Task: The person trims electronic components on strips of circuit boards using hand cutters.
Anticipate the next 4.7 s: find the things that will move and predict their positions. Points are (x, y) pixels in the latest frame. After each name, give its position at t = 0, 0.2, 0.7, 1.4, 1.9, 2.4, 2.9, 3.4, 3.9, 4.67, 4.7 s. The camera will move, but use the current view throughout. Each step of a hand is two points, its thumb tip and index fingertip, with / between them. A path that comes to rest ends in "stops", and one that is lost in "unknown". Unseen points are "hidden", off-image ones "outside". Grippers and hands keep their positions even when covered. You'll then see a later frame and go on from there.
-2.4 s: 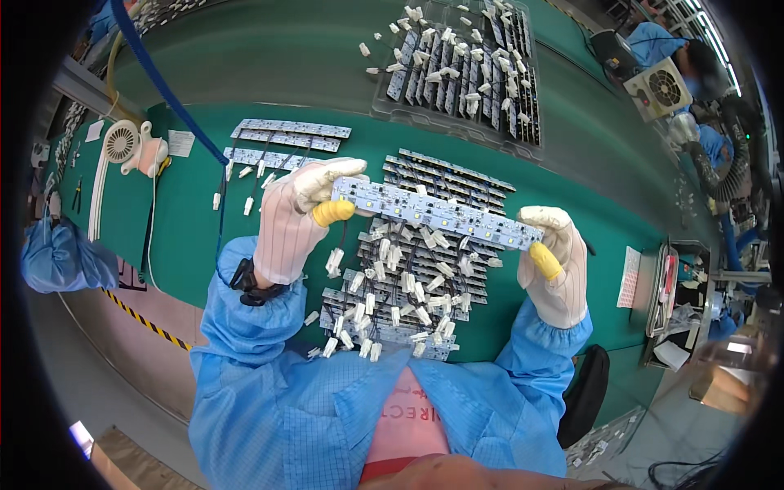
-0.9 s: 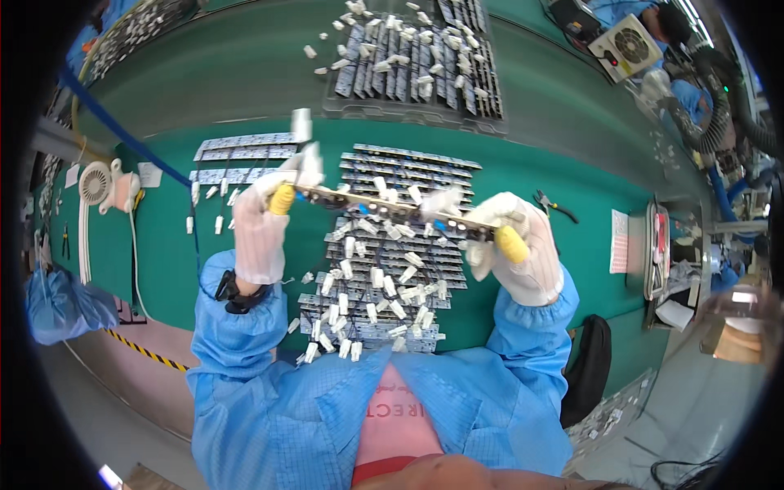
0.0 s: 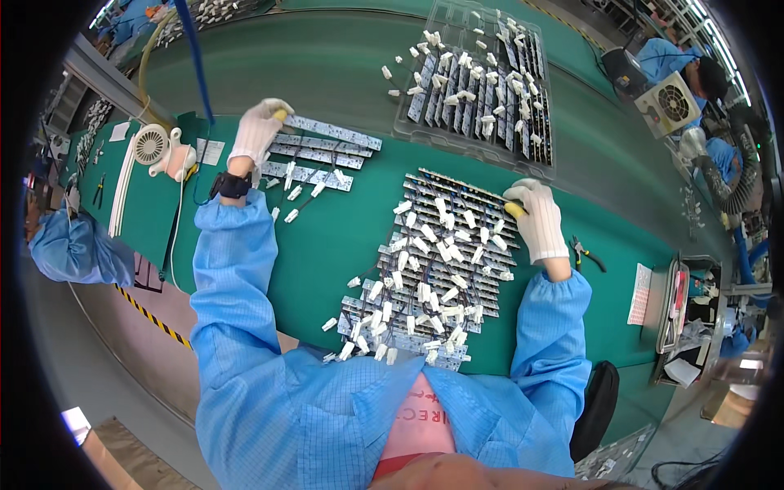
LED circuit board strip with wired connectors: (466, 185) (478, 184) (450, 222) (459, 233) (455, 237) (455, 232) (448, 233) (446, 233) (449, 221) stops
left hand: (281, 117)/(286, 109) (304, 119)/(305, 99) (397, 224)/(416, 200) (397, 244)/(393, 199) (380, 211)/(377, 177) (380, 213)/(377, 175) (394, 241)/(388, 200) (378, 195)/(373, 168) (371, 216)/(382, 193) (357, 187)/(375, 181) (363, 188)/(377, 176)
right hand: (513, 203)/(512, 194) (531, 196)/(528, 192) (521, 227)/(535, 202) (557, 248)/(545, 225) (544, 270)/(532, 240) (548, 268)/(532, 237) (546, 246)/(530, 224) (533, 278)/(519, 240) (541, 225)/(521, 221) (550, 232)/(520, 238) (547, 234)/(519, 234)

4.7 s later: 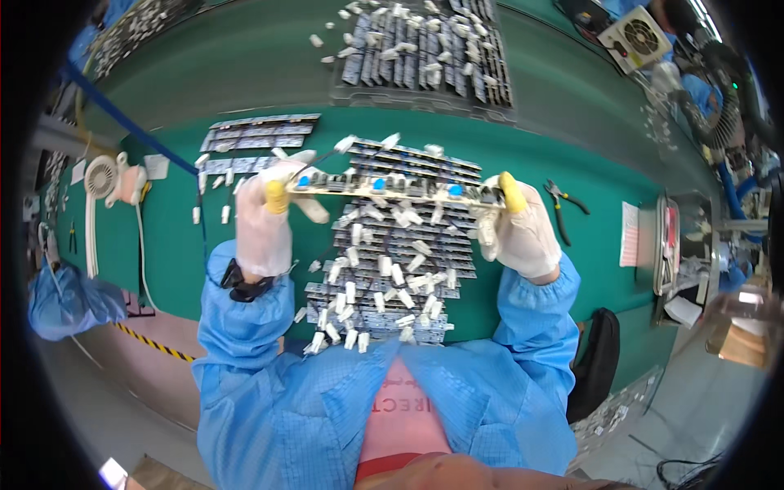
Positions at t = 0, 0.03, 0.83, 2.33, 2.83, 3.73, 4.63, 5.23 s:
small stack of LED circuit board strips: (255, 142) (255, 142) (260, 145) (189, 68) stops
LED circuit board strip with wired connectors: hidden hidden (414, 146) (405, 242) (398, 257) (390, 245) (401, 234) (369, 249)
left hand: (284, 174)/(309, 161) (291, 173)/(310, 156) (238, 193)/(238, 124) (342, 230)/(352, 205) (324, 238)/(342, 208) (310, 256)/(314, 215) (282, 212)/(289, 187) (308, 258)/(304, 207)
right hand: (512, 180)/(480, 192) (509, 183)/(478, 187) (494, 186)/(481, 150) (477, 224)/(503, 186) (512, 215)/(490, 206) (522, 238)/(506, 204) (510, 261)/(484, 209) (514, 228)/(489, 189)

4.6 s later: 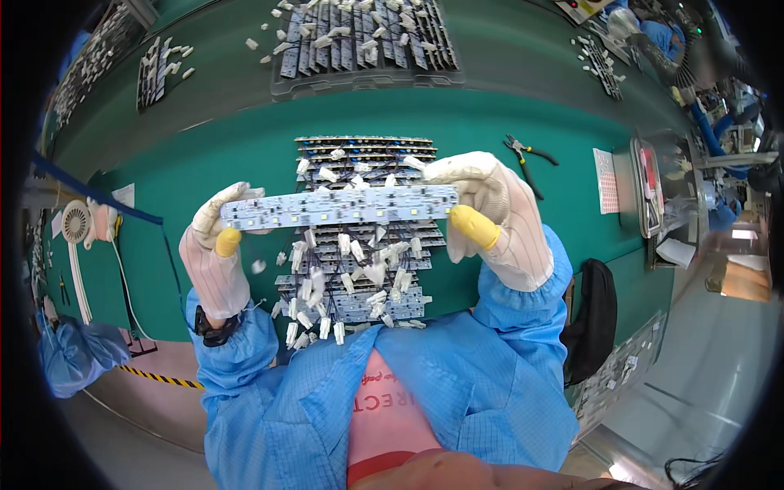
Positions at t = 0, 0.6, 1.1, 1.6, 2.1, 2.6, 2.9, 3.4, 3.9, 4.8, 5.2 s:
LED circuit board strip with wired connectors: (339, 207) (303, 225) (298, 206) (311, 208) (308, 206) (329, 200) (319, 196) (300, 195) (198, 181) stops
LED circuit board strip with wired connectors: (364, 140) (364, 140) (364, 140) (364, 140) (364, 140) (364, 140) (364, 140) (364, 140) (371, 122) (366, 203) (352, 211)
left hand: (232, 209)/(240, 186) (256, 249)/(248, 200) (240, 222)/(242, 180) (239, 201)/(239, 171) (230, 224)/(225, 184) (239, 197)/(245, 185) (220, 201)/(234, 174) (203, 193)/(227, 169) (172, 182)/(177, 152) (288, 268)/(272, 207) (259, 253)/(248, 212)
right hand: (460, 216)/(433, 170) (465, 183)/(439, 150) (447, 194)/(433, 159) (445, 221)/(427, 170) (436, 188)/(418, 158) (448, 191)/(431, 194) (444, 172)/(428, 184) (434, 160)/(421, 140) (454, 119)/(445, 117) (474, 174)/(454, 154) (473, 187)/(458, 157)

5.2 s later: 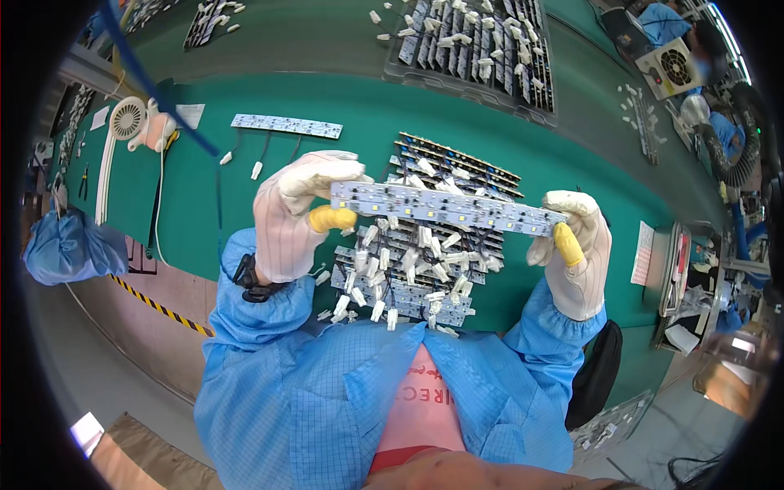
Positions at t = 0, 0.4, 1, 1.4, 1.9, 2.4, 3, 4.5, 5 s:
LED circuit board strip with wired connectors: (448, 208) (434, 207) (431, 198) (441, 196) (433, 187) (436, 191) (416, 190) (429, 186) (405, 170)
left hand: (354, 215)/(352, 173) (338, 192)/(336, 154) (332, 171)/(329, 136) (360, 212)/(352, 159) (346, 171)/(339, 134) (344, 193)/(348, 146) (327, 146)/(328, 122) (317, 148)/(336, 139) (302, 135)/(317, 117)
right hand: (564, 222)/(551, 193) (547, 231)/(537, 198) (552, 237)/(532, 195) (574, 235)/(539, 181) (552, 225)/(532, 185) (560, 223)/(533, 179) (544, 245)/(514, 192) (554, 199)/(520, 208) (510, 226)/(511, 176)

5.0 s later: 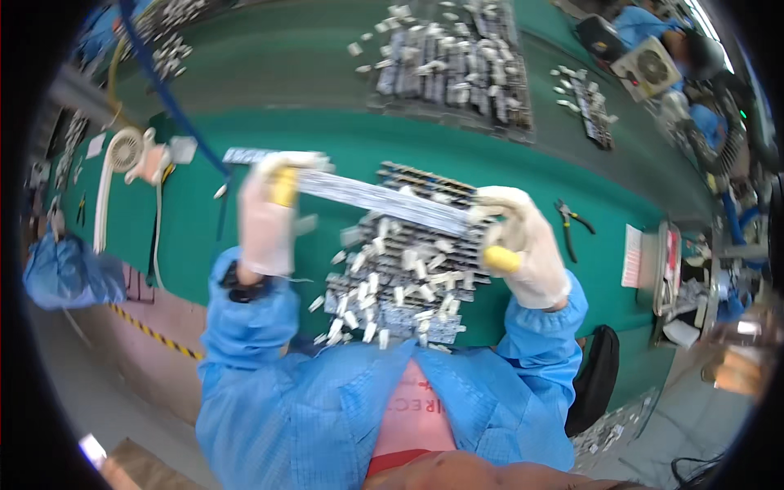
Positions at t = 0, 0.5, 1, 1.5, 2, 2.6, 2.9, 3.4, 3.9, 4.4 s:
LED circuit board strip with wired connectors: (382, 201) (274, 149) stops
small bunch of LED circuit board strips: (590, 110) (582, 102) (573, 98) (450, 141) (447, 151) stops
LED circuit board strip with wired connectors: hidden hidden hidden hidden (450, 139) (455, 116) (435, 208) (438, 206) (424, 205) (426, 208)
left hand: (283, 175)/(295, 157) (282, 161)/(290, 135) (363, 200)/(371, 178) (368, 205)/(374, 193) (365, 209)/(369, 201) (329, 180)/(336, 163) (343, 233)/(366, 158) (371, 237)/(361, 191) (348, 234)/(348, 182) (348, 215)/(343, 180)
right hand: (483, 245)/(483, 197) (557, 128)/(605, 111) (572, 120)/(580, 108) (485, 185)/(480, 142) (491, 157)/(506, 131) (514, 141)/(518, 130) (513, 204)/(518, 184) (533, 201)/(522, 174) (538, 215)/(522, 183) (543, 227)/(521, 190)

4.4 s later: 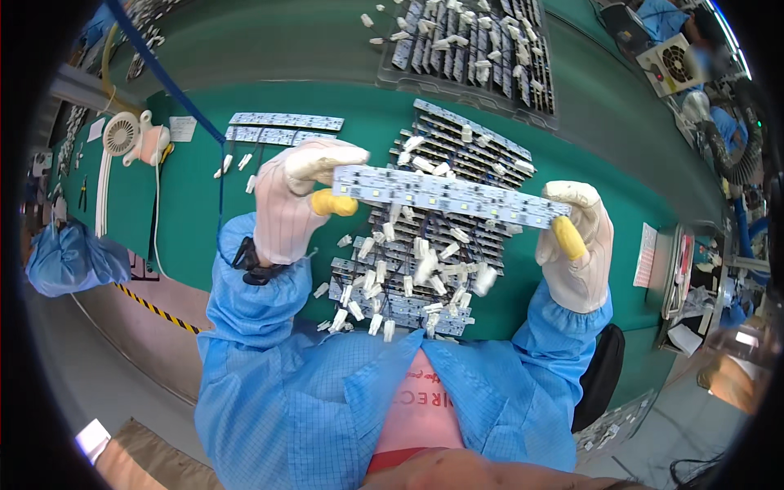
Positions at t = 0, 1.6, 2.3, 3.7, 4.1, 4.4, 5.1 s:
yellow and black hand cutters: (607, 217) (607, 217) (548, 238) hidden hidden (610, 212) (610, 212)
left hand: (364, 198)/(360, 158) (349, 167)/(349, 151) (354, 184)/(353, 151) (364, 205)/(357, 154) (350, 194)/(351, 156) (340, 184)/(334, 140) (358, 209)/(349, 153)
right hand: (576, 233)/(552, 185) (576, 240)/(601, 210) (537, 262)/(570, 220) (564, 199)/(545, 164) (565, 217)/(541, 181) (549, 224)/(537, 188) (559, 212)/(542, 178)

